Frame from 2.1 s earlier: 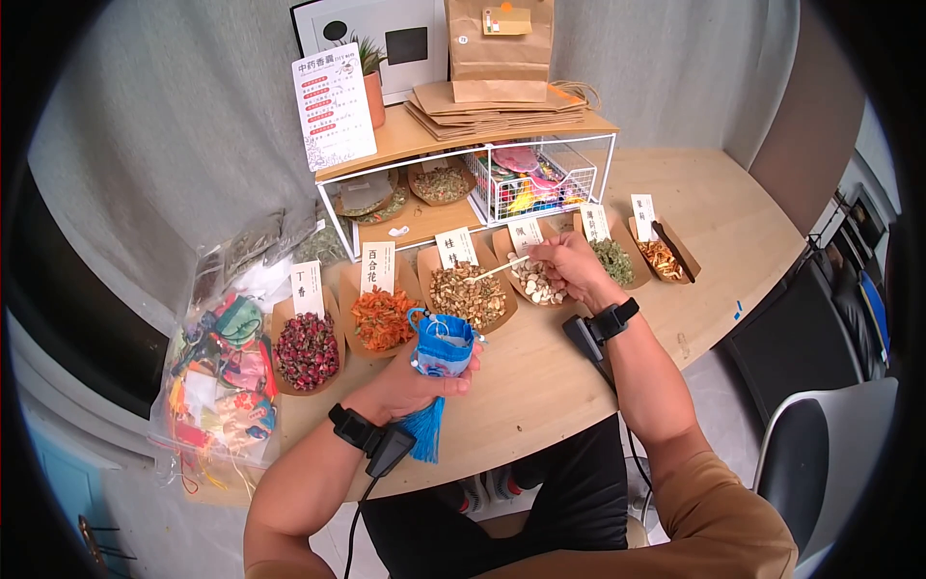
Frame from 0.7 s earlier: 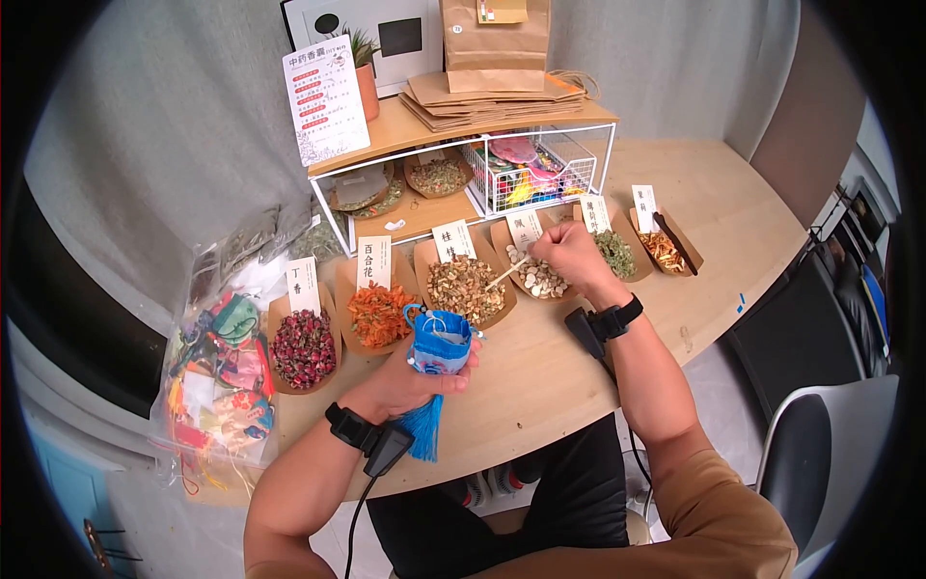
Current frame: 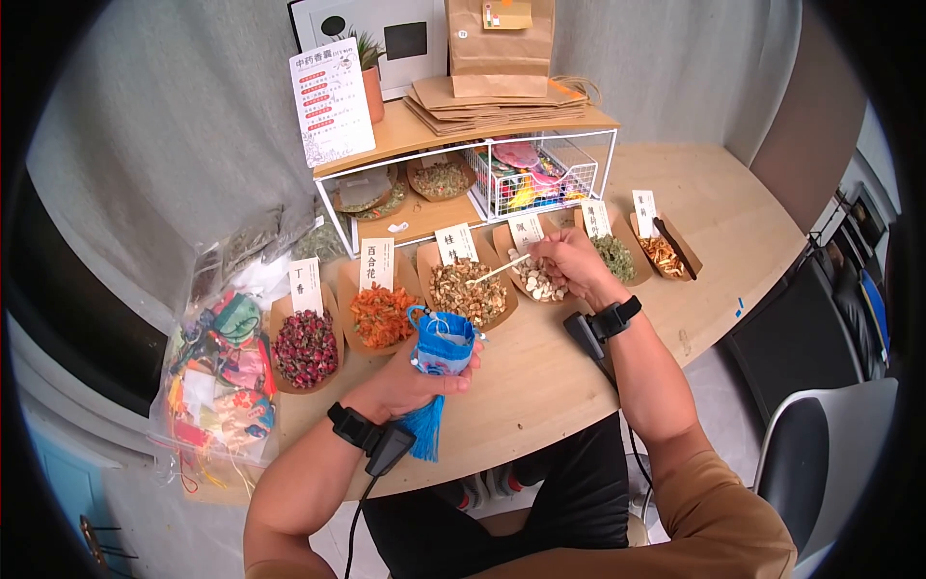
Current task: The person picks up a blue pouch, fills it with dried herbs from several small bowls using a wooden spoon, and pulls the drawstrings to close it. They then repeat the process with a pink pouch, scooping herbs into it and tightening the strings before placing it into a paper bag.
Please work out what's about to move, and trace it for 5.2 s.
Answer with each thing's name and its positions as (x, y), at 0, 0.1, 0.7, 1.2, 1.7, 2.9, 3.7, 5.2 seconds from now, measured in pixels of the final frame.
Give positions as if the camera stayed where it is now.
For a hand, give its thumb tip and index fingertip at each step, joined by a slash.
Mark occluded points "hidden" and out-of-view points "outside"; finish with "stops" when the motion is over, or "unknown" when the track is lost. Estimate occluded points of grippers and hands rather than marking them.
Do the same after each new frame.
small wooden spoon: (501, 269) (498, 268) (485, 286) (506, 253) (503, 276) (498, 263) (507, 272) (500, 260)
right hand: (530, 247)/(544, 258) (530, 246)/(545, 256) (523, 249)/(536, 265) (540, 230)/(551, 244) (524, 254)/(536, 267) (533, 238)/(546, 254) (535, 245)/(546, 257) (529, 239)/(545, 252)

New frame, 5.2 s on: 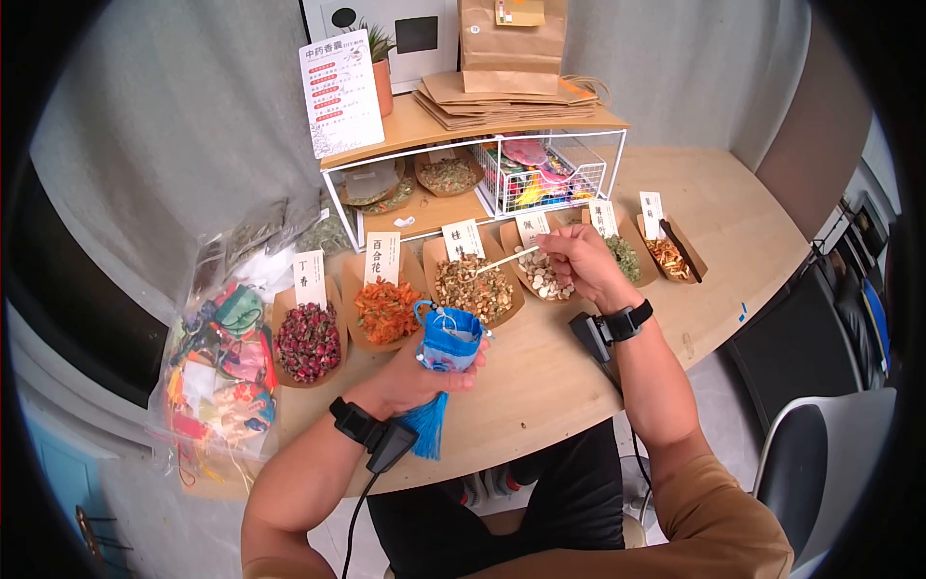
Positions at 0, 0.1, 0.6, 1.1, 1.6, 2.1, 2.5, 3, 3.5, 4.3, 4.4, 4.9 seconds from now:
small wooden spoon: (508, 258) (507, 262) (504, 256) (507, 275) (506, 272) (505, 264) (498, 274) (512, 254) (506, 276) (508, 267) (507, 266) (498, 264)
right hand: (537, 237)/(553, 251) (537, 237)/(553, 253) (545, 231)/(556, 245) (531, 257)/(542, 269) (531, 251)/(546, 263) (535, 245)/(546, 255) (536, 241)/(548, 257) (545, 228)/(554, 245) (530, 257)/(543, 271) (533, 248)/(546, 262) (534, 245)/(550, 259) (537, 238)/(554, 255)

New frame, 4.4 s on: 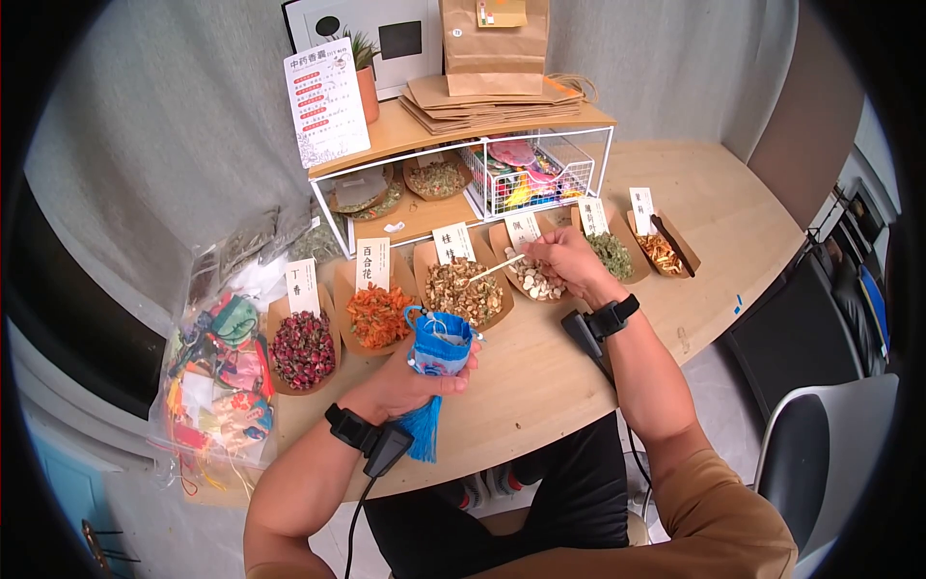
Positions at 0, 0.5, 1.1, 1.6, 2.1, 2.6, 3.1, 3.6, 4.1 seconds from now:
small wooden spoon: (496, 268) (486, 266) (501, 253) (499, 274) (497, 271) (494, 267) (482, 281) (512, 259) (497, 273)
right hand: (523, 246)/(538, 260) (524, 239)/(541, 255) (535, 228)/(545, 243) (521, 254)/(533, 266) (522, 248)/(538, 261) (525, 245)/(540, 256) (523, 245)/(535, 260) (540, 234)/(549, 248) (523, 252)/(534, 266)

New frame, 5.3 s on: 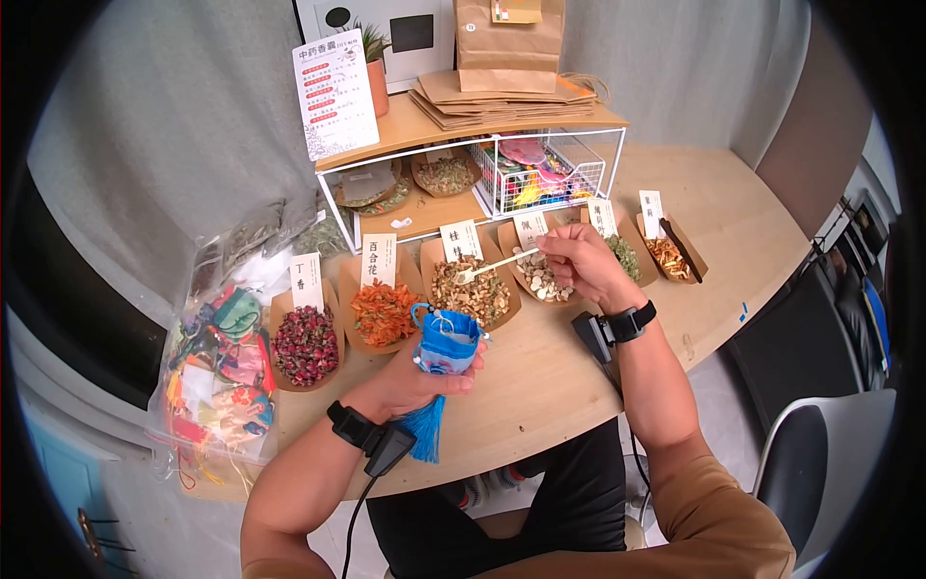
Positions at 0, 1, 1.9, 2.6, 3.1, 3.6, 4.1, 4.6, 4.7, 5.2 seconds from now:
small wooden spoon: (499, 263) (512, 275) (503, 272) (505, 260) (485, 298) (518, 250) (506, 278) (503, 271) (503, 270) (502, 259)
right hand: (536, 238)/(556, 254) (538, 258)/(553, 272) (532, 252)/(541, 267) (537, 241)/(548, 258) (527, 263)/(533, 276) (552, 230)/(562, 245) (531, 257)/(543, 270) (532, 250)/(543, 262) (533, 250)/(544, 262) (541, 237)/(552, 251)

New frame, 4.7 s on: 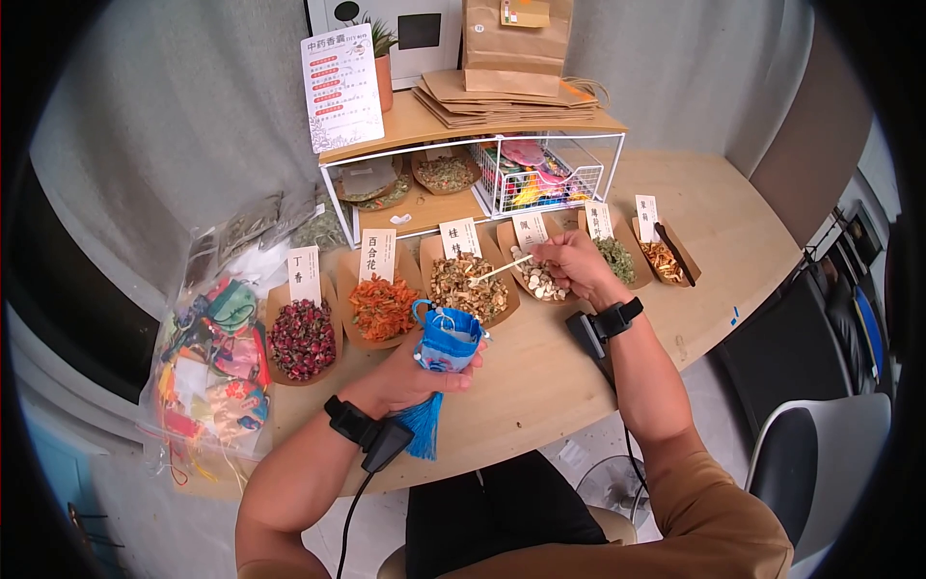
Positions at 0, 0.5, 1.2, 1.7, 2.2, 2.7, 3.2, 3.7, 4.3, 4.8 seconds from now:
small wooden spoon: (502, 268) (503, 257) (502, 258) (504, 275) (504, 267) (506, 259) (488, 292) (485, 300) stops
right hand: (532, 249)/(543, 261) (542, 236)/(552, 250) (543, 236)/(549, 248) (529, 257)/(541, 269) (532, 251)/(544, 262) (537, 243)/(552, 256) (527, 263)/(537, 274) (530, 282)/(530, 276) stops

